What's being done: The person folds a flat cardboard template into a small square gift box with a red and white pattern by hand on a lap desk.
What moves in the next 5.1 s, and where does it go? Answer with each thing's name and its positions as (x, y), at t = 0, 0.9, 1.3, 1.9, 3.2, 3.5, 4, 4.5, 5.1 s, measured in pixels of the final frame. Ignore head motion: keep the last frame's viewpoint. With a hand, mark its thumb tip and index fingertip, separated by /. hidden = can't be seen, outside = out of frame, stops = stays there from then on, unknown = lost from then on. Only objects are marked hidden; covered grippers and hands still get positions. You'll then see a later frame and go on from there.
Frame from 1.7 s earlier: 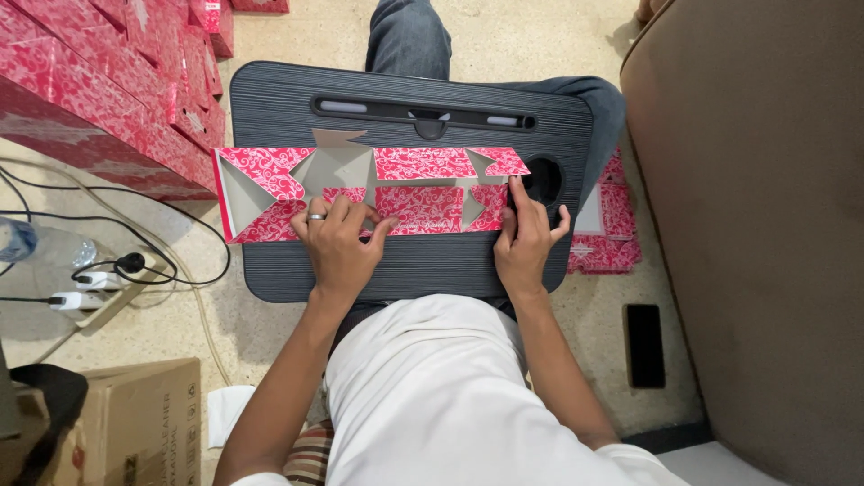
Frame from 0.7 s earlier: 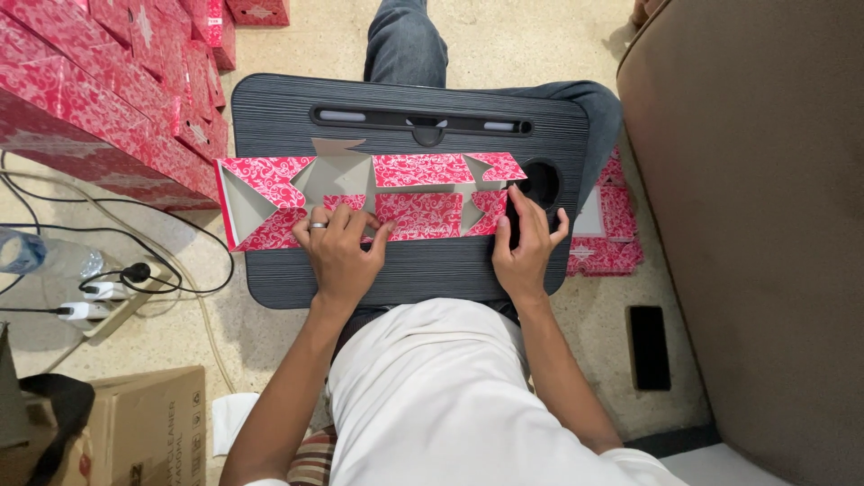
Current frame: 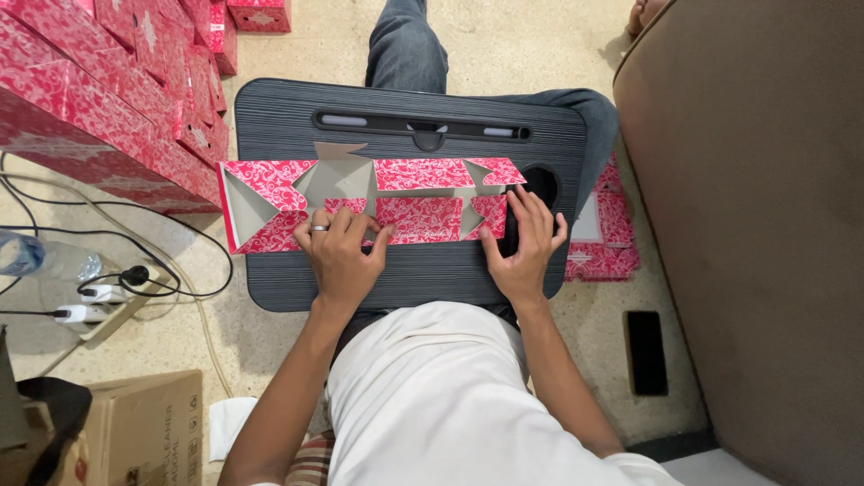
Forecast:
left hand: (389, 225)/(375, 233) (388, 226)/(375, 234) (392, 226)/(377, 233) (395, 224)/(369, 218) (416, 246)/(406, 217) (421, 245)/(398, 204) (410, 229)/(376, 194) (421, 244)/(398, 207) (419, 245)/(406, 219)
right hand: (478, 227)/(508, 195) (476, 230)/(510, 195) (479, 239)/(521, 199) (487, 226)/(528, 191) (482, 244)/(486, 243) (478, 248)/(482, 247) (492, 247)/(495, 253) (474, 255)/(484, 234) (486, 261)/(505, 255)

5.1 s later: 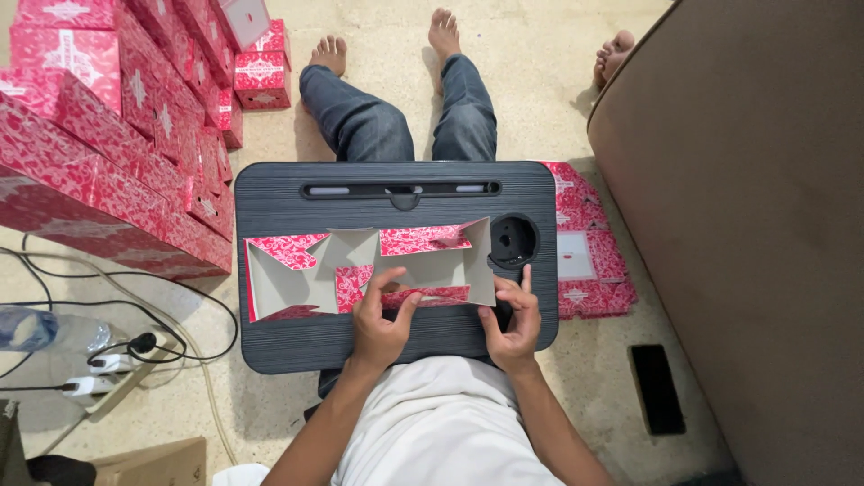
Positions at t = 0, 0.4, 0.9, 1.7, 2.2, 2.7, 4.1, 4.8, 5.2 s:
red and white patterned cardboard gift box: (371, 271) (369, 270) (369, 271) (377, 272) (383, 270) (378, 271) (407, 269) (407, 268) (395, 258)
left hand: (417, 295)/(403, 271) (424, 300)/(421, 288) (440, 317)/(430, 295) (439, 312)/(436, 309) (374, 304)/(343, 266) (363, 306)/(306, 268) (415, 324)/(420, 297) (422, 321)/(406, 295) (400, 299)/(364, 246)
right hand: (481, 306)/(498, 299) (474, 305)/(484, 305) (467, 305)/(481, 287) (469, 309)/(477, 305) (495, 266)/(495, 277) (488, 271)/(487, 287) (461, 308)/(456, 312) (434, 317)/(431, 313) (449, 311)/(442, 299)

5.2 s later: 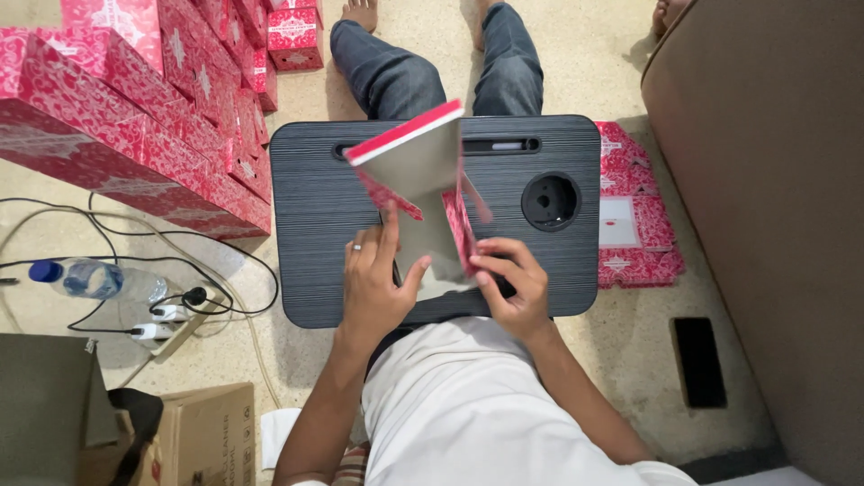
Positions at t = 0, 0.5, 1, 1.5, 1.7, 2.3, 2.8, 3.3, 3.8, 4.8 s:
red and white patterned cardboard gift box: (425, 216) (433, 224) (435, 232) (452, 219) (451, 232) (449, 231) (444, 235) (448, 239) (446, 239) (453, 238)
left hand: (430, 258)/(393, 203) (419, 253)/(386, 202) (433, 261)/(410, 199) (439, 310)/(416, 243) (424, 279)/(414, 262) (419, 280)/(417, 276) (423, 291)/(410, 305) (421, 294)/(428, 283) (423, 297)/(426, 284) (417, 281)/(398, 263)
right hand: (479, 271)/(472, 259) (440, 321)/(421, 307) (446, 261)/(434, 259) (457, 259)/(467, 242) (452, 272)/(467, 257) (455, 258)/(463, 239) (452, 270)/(464, 250) (448, 273)/(458, 253) (440, 293)/(432, 272) (461, 254)/(451, 252)

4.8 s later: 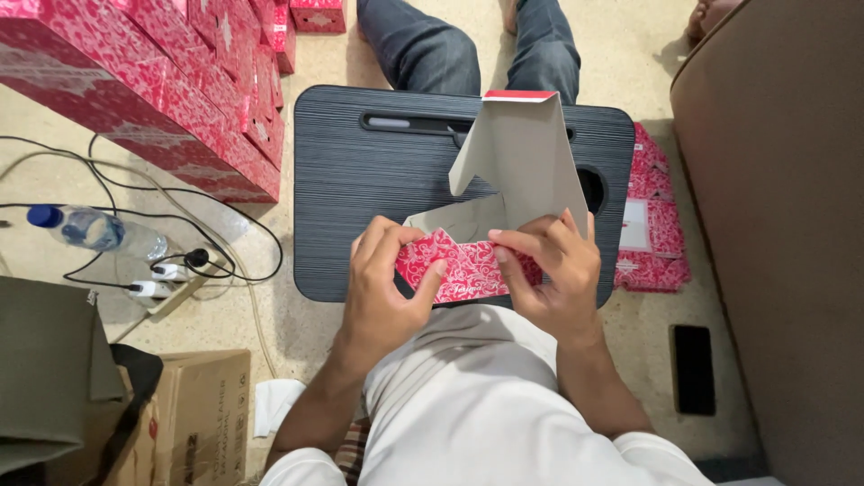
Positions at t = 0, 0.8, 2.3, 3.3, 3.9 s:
red and white patterned cardboard gift box: (489, 223) (499, 198) (462, 247) (492, 237) (493, 236)
left hand: (444, 263)/(426, 243) (482, 276)/(490, 247) (453, 227)/(443, 177) (460, 240)/(446, 189) (454, 248)/(446, 194)
right hand: (498, 240)/(488, 236) (499, 235)/(505, 230) (547, 292)/(563, 192) (531, 228)/(538, 170) (544, 227)/(538, 170)

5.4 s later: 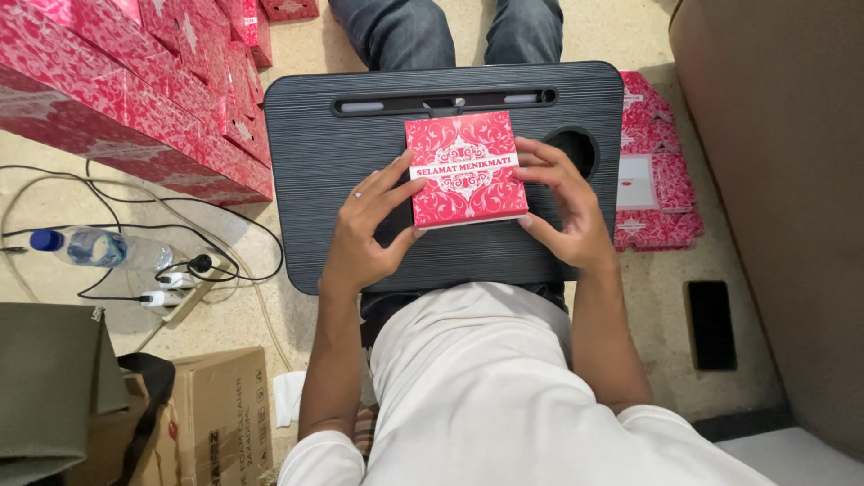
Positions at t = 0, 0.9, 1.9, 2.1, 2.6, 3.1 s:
red and white patterned cardboard gift box: (466, 171) (459, 172) (460, 170) (466, 171) (480, 158) (503, 171)
left hand: (430, 228)/(427, 183) (428, 228)/(431, 201) (439, 223)/(434, 203) (440, 223)/(397, 156) (440, 221)/(417, 162) (462, 218)/(417, 157)
right hand: (516, 214)/(514, 171) (503, 225)/(502, 201) (521, 218)/(505, 192) (509, 210)/(535, 152) (495, 224)/(517, 159) (519, 221)/(568, 146)

